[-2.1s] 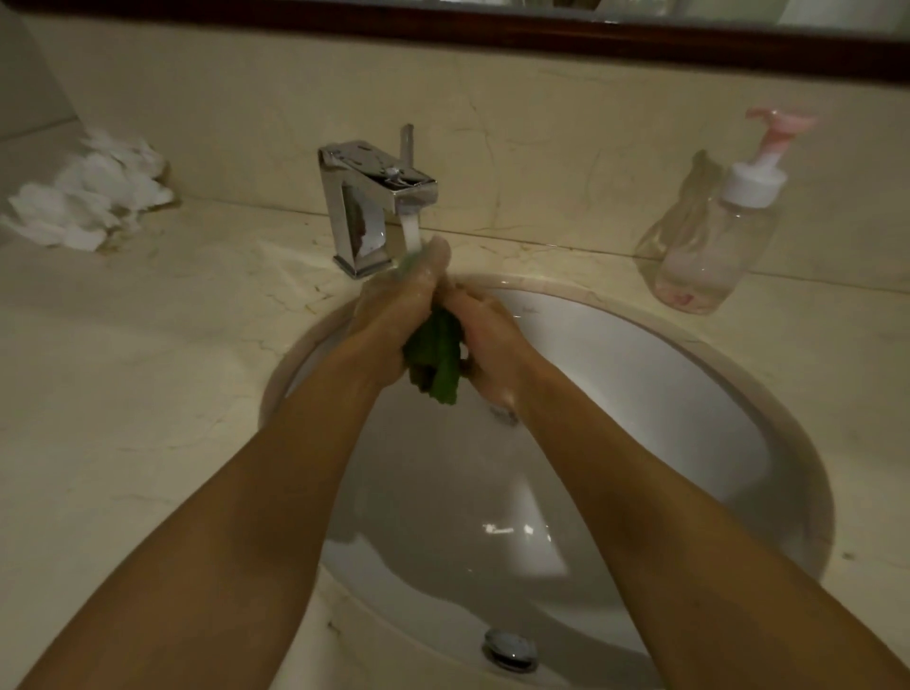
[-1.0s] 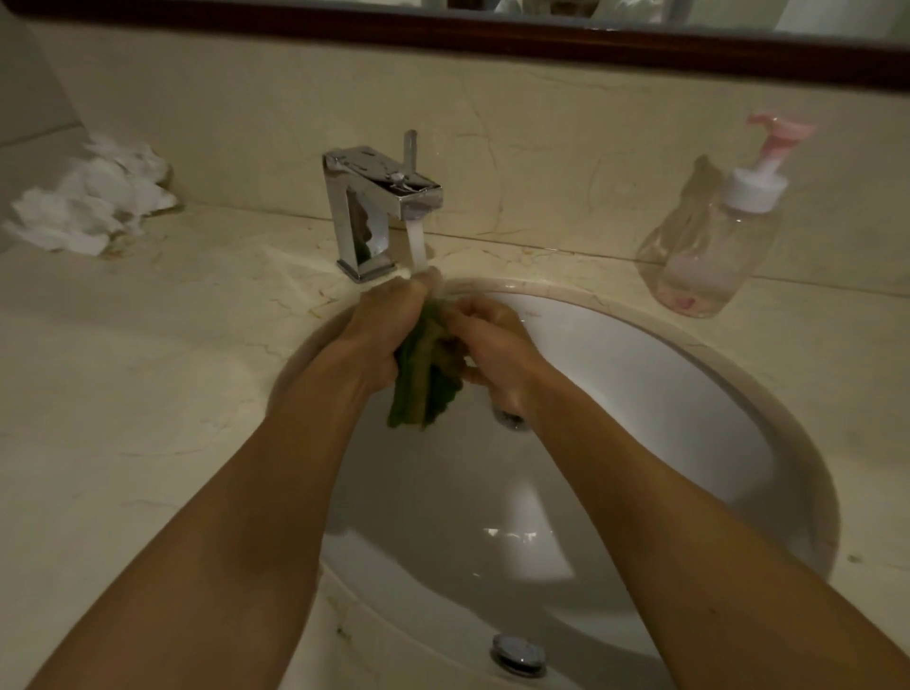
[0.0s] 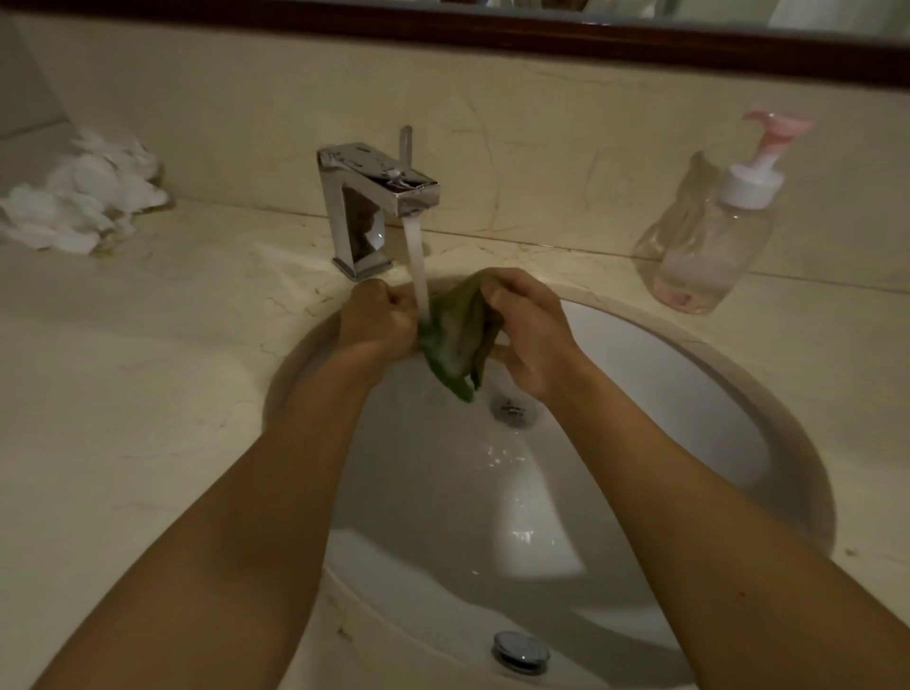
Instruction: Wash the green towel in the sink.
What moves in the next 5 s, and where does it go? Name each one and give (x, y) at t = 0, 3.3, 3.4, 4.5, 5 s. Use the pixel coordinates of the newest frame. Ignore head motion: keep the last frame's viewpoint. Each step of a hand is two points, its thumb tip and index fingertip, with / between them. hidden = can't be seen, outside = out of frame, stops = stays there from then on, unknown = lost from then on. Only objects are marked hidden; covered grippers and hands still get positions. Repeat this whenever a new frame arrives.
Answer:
green towel: (458, 334) (445, 349) (445, 348) (449, 338) (427, 351)
right hand: (486, 292)/(469, 285) (454, 276)/(432, 299) unknown

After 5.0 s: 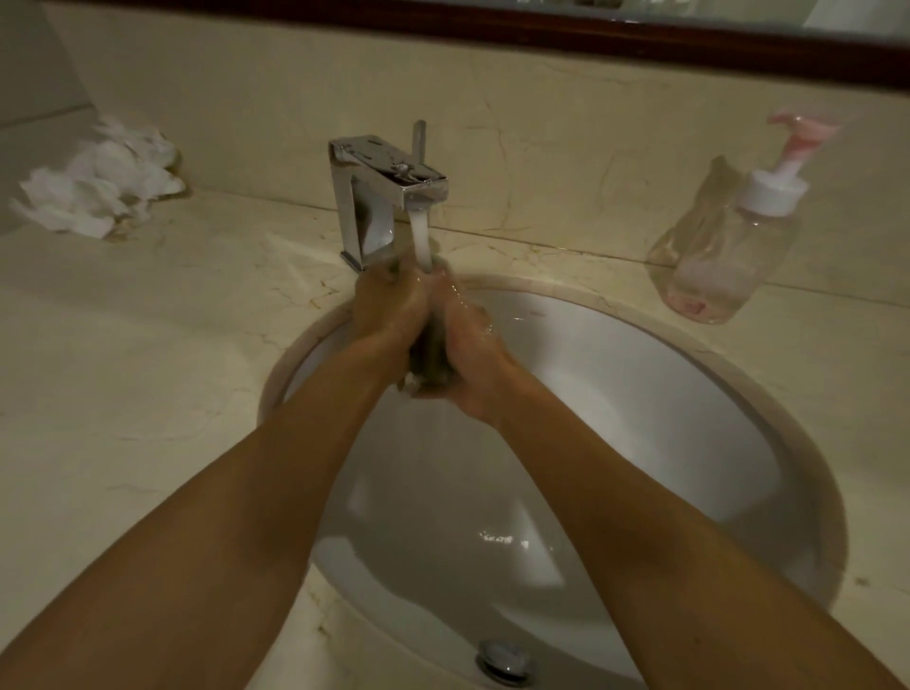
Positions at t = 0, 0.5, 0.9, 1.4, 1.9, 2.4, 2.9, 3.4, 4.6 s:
green towel: (429, 349) (436, 362) (432, 330) (449, 336) (440, 337) (454, 326) (402, 326) (390, 324) (573, 388)
left hand: (430, 257)/(432, 268) (463, 274)/(471, 300) (395, 240)/(421, 260) (404, 231)/(412, 255) (422, 264)/(436, 274) (436, 243)/(444, 271) (418, 279)/(415, 273) (415, 286)/(422, 277) (573, 302)/(563, 343)
right hand: (436, 268)/(404, 295) (464, 286)/(433, 289) (426, 294)/(456, 282) (448, 267)/(415, 295) (452, 285)/(443, 286) (472, 277)/(461, 289) (485, 250)/(490, 254) (374, 138)/(439, 128) (580, 306)/(537, 340)

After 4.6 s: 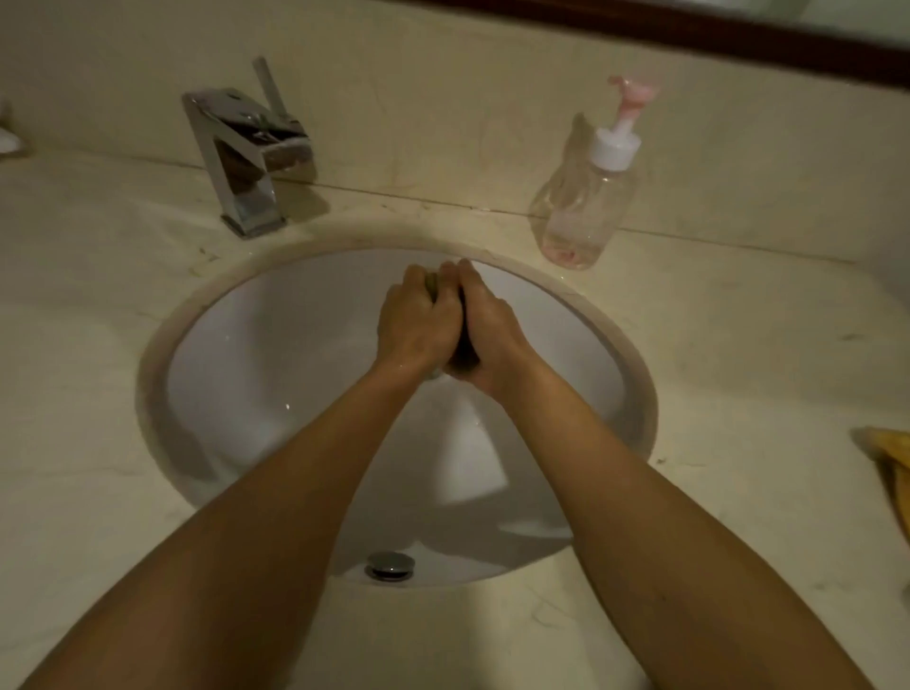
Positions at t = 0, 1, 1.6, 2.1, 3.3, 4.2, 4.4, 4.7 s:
green towel: (458, 334) (439, 316) (440, 309) (446, 325) (461, 334) (482, 342) (483, 353) (442, 315)
left hand: (448, 255)/(446, 295) (420, 251)/(434, 280) (422, 253)/(431, 276) (432, 262)/(445, 302) (453, 256)/(459, 305) (502, 299)/(497, 334) (481, 280)/(486, 290) (437, 289)/(451, 263)
right hand: (458, 258)/(425, 293) (452, 248)/(421, 286) (463, 255)/(448, 283) (450, 261)/(429, 304) (476, 268)/(447, 297) (543, 238)/(511, 269) (505, 229)/(479, 270) (461, 281)/(453, 280)

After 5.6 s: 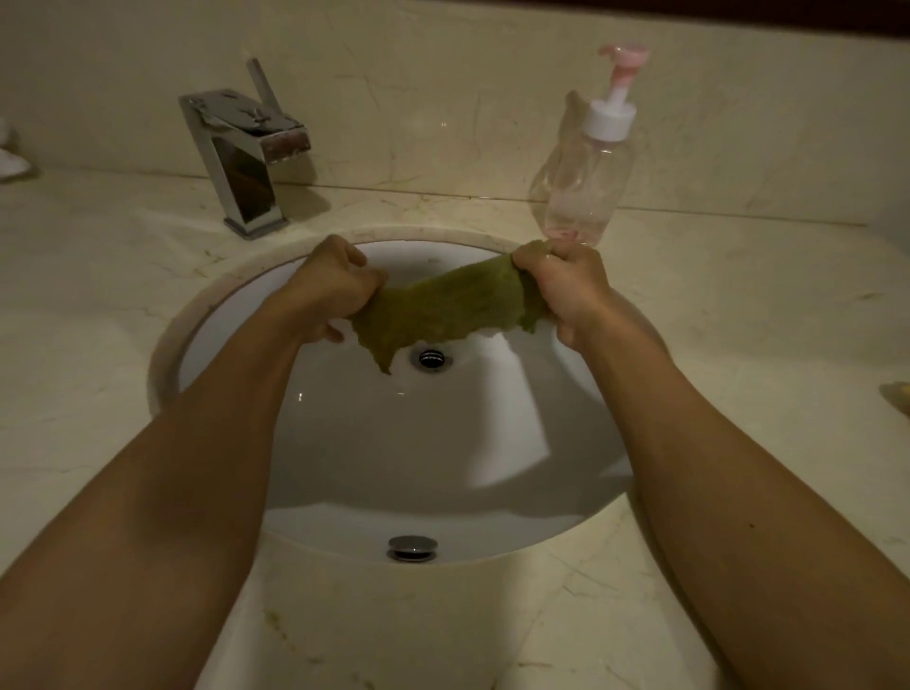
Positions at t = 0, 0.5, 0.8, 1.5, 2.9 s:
green towel: (446, 306) (434, 302) (438, 303) (448, 311) outside
left hand: (385, 268)/(366, 255) (381, 283)/(378, 258) (397, 288)/(388, 247) (385, 270)/(386, 285) (875, 288)/outside
right hand: (512, 256)/(511, 265) (496, 291)/(502, 262) (502, 285)/(510, 282) (503, 267)/(516, 278) outside/(880, 290)

